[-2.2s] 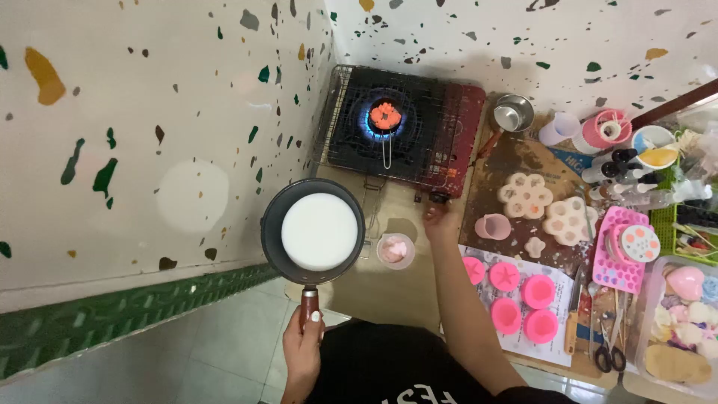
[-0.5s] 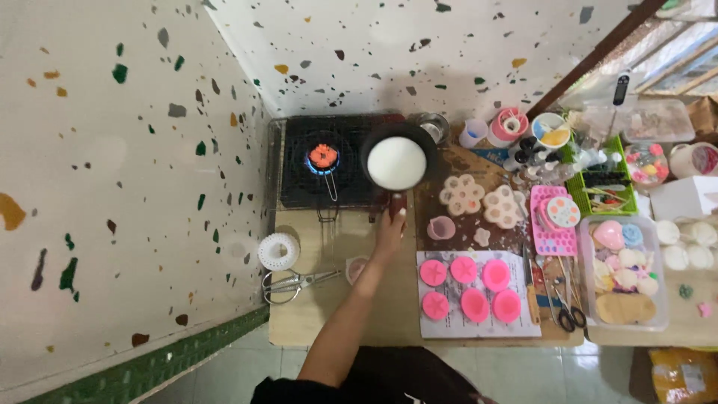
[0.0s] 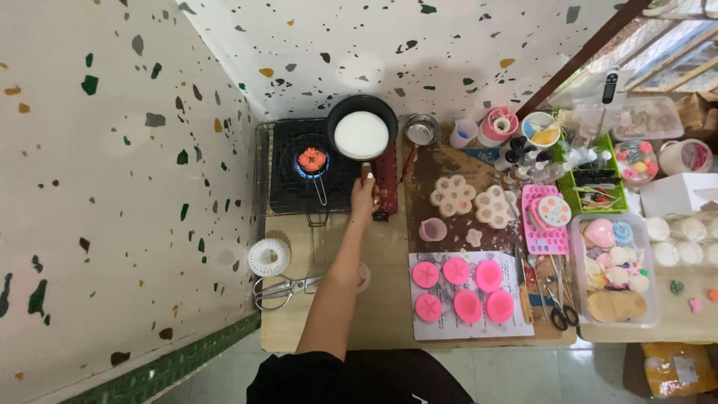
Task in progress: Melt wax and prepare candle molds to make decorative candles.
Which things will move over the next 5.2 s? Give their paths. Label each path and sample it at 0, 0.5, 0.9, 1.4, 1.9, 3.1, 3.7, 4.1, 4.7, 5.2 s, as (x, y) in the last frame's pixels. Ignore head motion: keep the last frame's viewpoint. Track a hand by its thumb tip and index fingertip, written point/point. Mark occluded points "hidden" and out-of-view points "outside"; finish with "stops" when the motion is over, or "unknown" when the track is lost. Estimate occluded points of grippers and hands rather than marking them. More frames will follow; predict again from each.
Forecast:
glass jar candle with long wick: (712, 255) (712, 255) (712, 255) (712, 255) (712, 255) (712, 255) outside outside outside outside
left hand: (372, 174)/(374, 180) (359, 192)/(371, 192) (345, 223)/(358, 221) (453, 306)/(453, 277) (409, 299)/(432, 298) outside (685, 315)/(689, 325) (704, 304)/(711, 318) (699, 294)/(704, 303) (683, 315)/(685, 324)

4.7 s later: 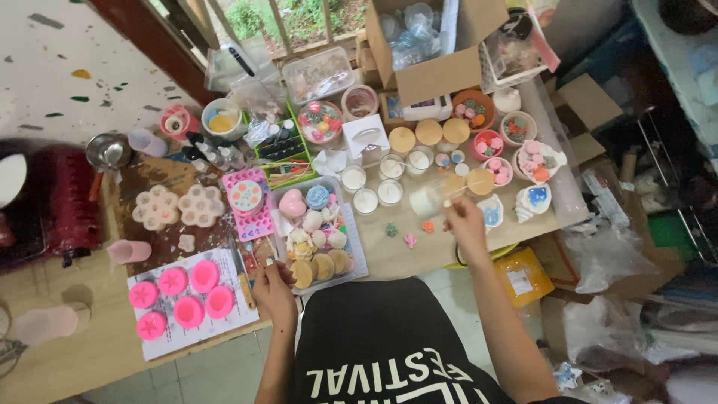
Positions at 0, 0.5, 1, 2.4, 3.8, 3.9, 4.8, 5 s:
glass jar candle with long wick: (430, 200) (415, 193) (404, 195) stops
glass jar candle with long wick: (418, 160) (418, 160) (418, 160) (420, 155) (402, 165) stops
glass jar candle with Matcha label: (366, 201) (366, 201) (366, 201) (366, 201) (360, 207) (361, 213) (364, 232) (363, 261)
left hand: (270, 263)/(283, 267) (253, 289)/(268, 293) (261, 290)/(274, 293) (265, 287)/(279, 291) (251, 304)/(267, 308) (252, 303)/(266, 306) (315, 240)/(332, 233) (295, 257)/(329, 234)
right hand: (447, 203)/(449, 210) (411, 205)/(413, 203) (426, 170)/(428, 160) (436, 162)/(439, 158) (362, 216)/(365, 215) (371, 213)/(373, 210) (350, 263)/(351, 258) (342, 304)/(347, 294)

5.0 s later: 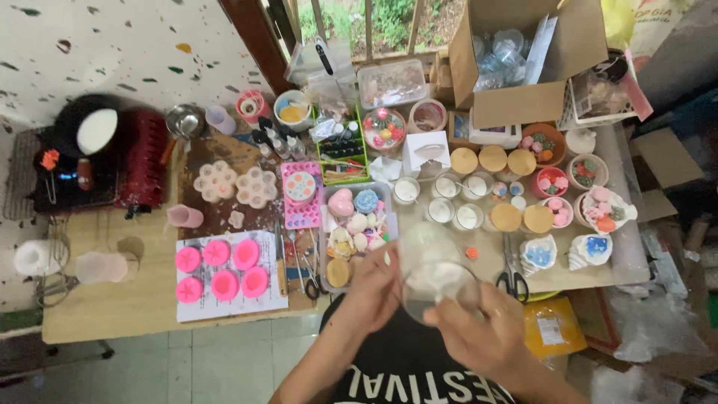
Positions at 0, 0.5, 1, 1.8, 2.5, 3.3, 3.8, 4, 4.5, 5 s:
glass jar candle with Matcha label: (433, 273) (437, 305) (443, 327) (465, 236) (408, 294) (364, 240) (345, 296) (333, 293) (298, 207) (354, 177)
crumpled white tissue: (386, 171) (386, 171) (386, 171) (386, 171) (386, 171) (386, 171) (355, 165) (359, 168) (370, 153) (385, 178)
left hand: (393, 253)/(421, 239) (381, 286)/(424, 267) (392, 307)/(422, 282) (306, 249)/(325, 268) (419, 313)/(421, 271) (367, 234)/(355, 221) (344, 292)/(323, 282) (331, 291)/(315, 280) (282, 209)/(282, 201) (334, 171)/(353, 172)
right hand: (432, 309)/(445, 300) (429, 351)/(434, 352) (432, 374)/(441, 379) (509, 244)/(496, 248) (435, 297)/(437, 293) (648, 179)/(652, 176) (360, 176)/(355, 173) (343, 185)/(346, 180) (374, 147)/(368, 137) (370, 199)/(365, 194)

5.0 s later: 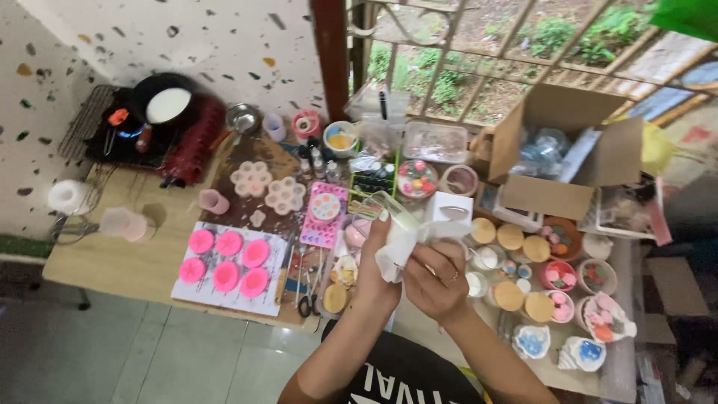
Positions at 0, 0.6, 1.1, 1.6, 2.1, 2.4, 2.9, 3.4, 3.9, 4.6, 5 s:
glass jar candle with Matcha label: (395, 230) (462, 261) (470, 265) (423, 241) (439, 247) (460, 256) (468, 256) (443, 248) (448, 252) (492, 307) (515, 339)
crumpled white tissue: (424, 240) (472, 251) (464, 293) (463, 287) (503, 313) (488, 284) (448, 281) (499, 291) (428, 309) (536, 306) (565, 272)
left hand: (381, 221)/(397, 227) (483, 284)/(457, 234) (476, 305)/(480, 242) (432, 283)/(442, 224) (395, 221)/(451, 225) (421, 230)/(475, 237) (425, 240)/(475, 242) (408, 222)/(460, 229) (414, 240)/(458, 240) (510, 363)/(481, 267) (525, 393)/(506, 297)
right hand: (408, 261)/(406, 256) (527, 279)/(499, 234) (492, 256)/(468, 246) (486, 281)/(460, 285) (520, 324)/(522, 302) (500, 310)/(517, 301) (466, 310)/(462, 304) (507, 306)/(521, 310) (454, 332)/(451, 327) (544, 341)/(548, 301) (599, 297)/(626, 288)

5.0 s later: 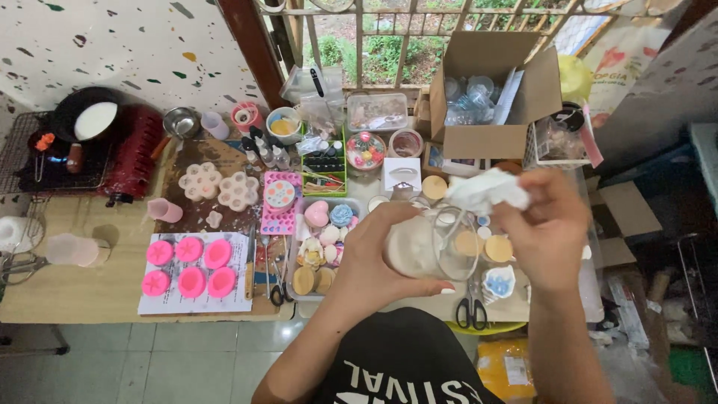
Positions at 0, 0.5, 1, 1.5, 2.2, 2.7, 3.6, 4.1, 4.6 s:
glass jar candle with Matcha label: (431, 245) (434, 250) (449, 275) (428, 262) (428, 262) (418, 233) (432, 242) (433, 244) (424, 224)
crumpled white tissue: (486, 192) (450, 220) (453, 250) (456, 250) (453, 246) (445, 228) (462, 239) (453, 236) (431, 348)
left hand: (448, 288)/(417, 211) (434, 277)/(428, 224) (438, 301)/(445, 225) (422, 233)/(430, 235) (419, 306)/(426, 227) (418, 210)/(410, 197) (409, 217)/(422, 192) (439, 239)/(431, 205) (411, 220)/(428, 194)
right hand: (503, 197)/(520, 182) (468, 242)/(468, 222) (463, 267)/(458, 237) (467, 268)/(470, 240) (454, 267)/(446, 239) (447, 232)/(451, 220) (457, 248)/(457, 222) (454, 247)/(446, 233) (435, 354)/(418, 352)

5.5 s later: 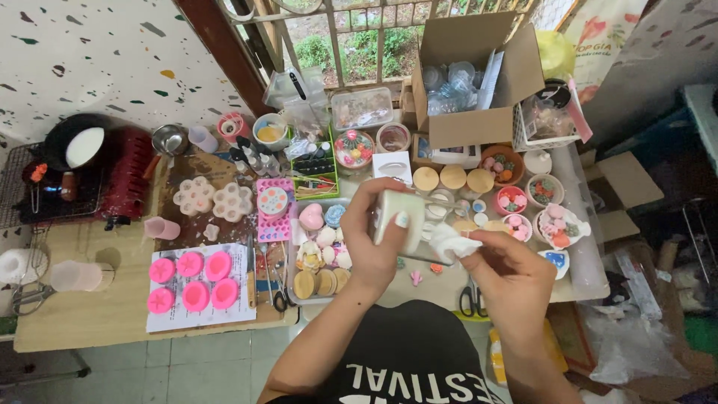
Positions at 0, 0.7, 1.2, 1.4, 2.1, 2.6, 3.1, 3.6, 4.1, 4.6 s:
glass jar candle with Matcha label: (413, 224) (433, 233) (438, 234) (434, 239) (431, 240) (380, 218) (359, 273) (380, 273) (402, 217) (416, 257)
crumpled white tissue: (451, 242) (467, 251) (474, 244) (461, 259) (458, 253) (509, 216) (458, 260) (460, 261) (465, 249) (465, 249)
left hand: (399, 215)/(397, 188) (439, 230)/(425, 200) (435, 260)/(426, 203) (429, 259)/(429, 217) (414, 275)/(428, 236) (355, 223)/(396, 212) (322, 241)/(361, 238) (340, 249)/(389, 247) (366, 232)/(380, 199) (362, 254)/(388, 228)
right hand: (467, 251)/(472, 232) (472, 274)/(455, 246) (470, 279)/(464, 245) (462, 286)/(453, 257) (471, 278)/(455, 247) (515, 224)/(525, 222) (464, 260)/(463, 261) (468, 271)/(473, 265) (444, 284)/(446, 277) (408, 279)/(411, 259)

